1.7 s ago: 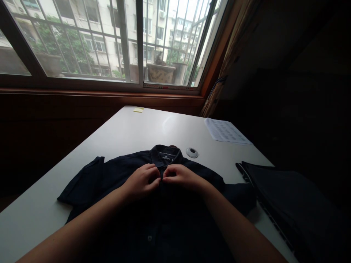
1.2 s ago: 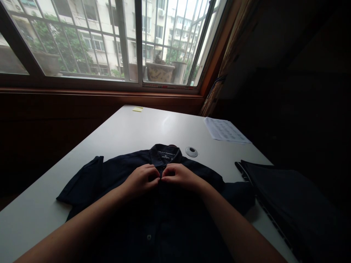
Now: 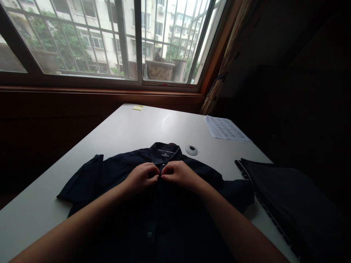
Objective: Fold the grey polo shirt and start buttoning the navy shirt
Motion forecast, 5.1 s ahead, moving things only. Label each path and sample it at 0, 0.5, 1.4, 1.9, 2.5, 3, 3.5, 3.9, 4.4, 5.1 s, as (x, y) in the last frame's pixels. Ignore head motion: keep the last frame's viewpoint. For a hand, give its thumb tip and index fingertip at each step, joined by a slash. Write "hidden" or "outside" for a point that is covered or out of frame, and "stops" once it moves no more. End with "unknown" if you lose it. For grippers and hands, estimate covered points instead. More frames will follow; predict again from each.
left hand: (158, 176)/(159, 177) (158, 175)/(160, 176) (159, 175)/(158, 177) (158, 176)/(158, 177) (159, 175)/(159, 176) (158, 175)/(158, 177) (159, 175)/(160, 177) (159, 176)/(160, 178) (160, 175)/(160, 177) (160, 176)/(160, 170)
right hand: (163, 177)/(162, 177) (163, 177)/(162, 177) (162, 177)/(162, 177) (163, 177)/(163, 176) (163, 177)/(162, 175) (161, 177)/(162, 176) (161, 177)/(163, 176) (162, 176)/(163, 177) (163, 172)/(163, 173) (167, 171)/(168, 169)

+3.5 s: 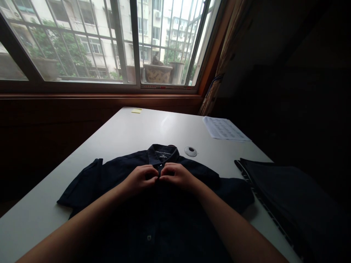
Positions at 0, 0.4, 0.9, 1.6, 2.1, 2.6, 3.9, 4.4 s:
left hand: (158, 178)/(159, 179) (158, 179)/(159, 180) (158, 178)/(159, 179) (159, 179)/(159, 172) (157, 180)/(159, 179) (158, 179)/(161, 179) (156, 181)/(161, 181) (155, 177)/(155, 178)
right hand: (160, 179)/(162, 179) (161, 179)/(162, 179) (162, 175)/(162, 175) (167, 173)/(167, 171) stops

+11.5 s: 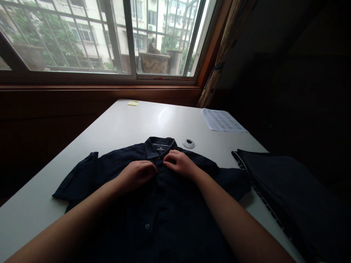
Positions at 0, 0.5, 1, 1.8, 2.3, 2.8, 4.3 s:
left hand: (153, 173)/(157, 174) (153, 176)/(160, 174) (152, 174)/(156, 175) (151, 174)/(158, 174) (149, 172)/(160, 167) (150, 172)/(160, 169) (150, 175)/(159, 174)

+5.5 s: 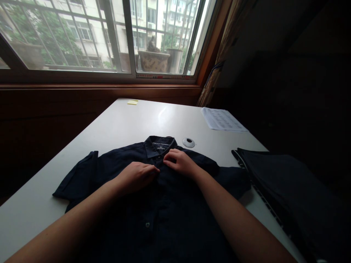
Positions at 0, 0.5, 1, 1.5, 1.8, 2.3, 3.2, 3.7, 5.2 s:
navy short-sleeved button shirt: (158, 199) (158, 200) (158, 200) (158, 200) (158, 200) (158, 200) (157, 199) (157, 192) (156, 201)
left hand: (154, 175)/(159, 173) (157, 173)/(158, 171) (156, 173)/(157, 172) (156, 172)/(157, 171) (155, 172)/(156, 172) (155, 170)/(156, 171) (148, 163)/(152, 162) (149, 162)/(156, 156) (151, 179)/(152, 180)
right hand: (165, 163)/(165, 163) (165, 163)/(165, 163) (165, 163)/(165, 163) (165, 163)/(165, 163) (165, 163)/(165, 163) (165, 163)/(165, 163) (165, 160)/(165, 161) (166, 154)/(166, 155) (163, 187)/(163, 187)

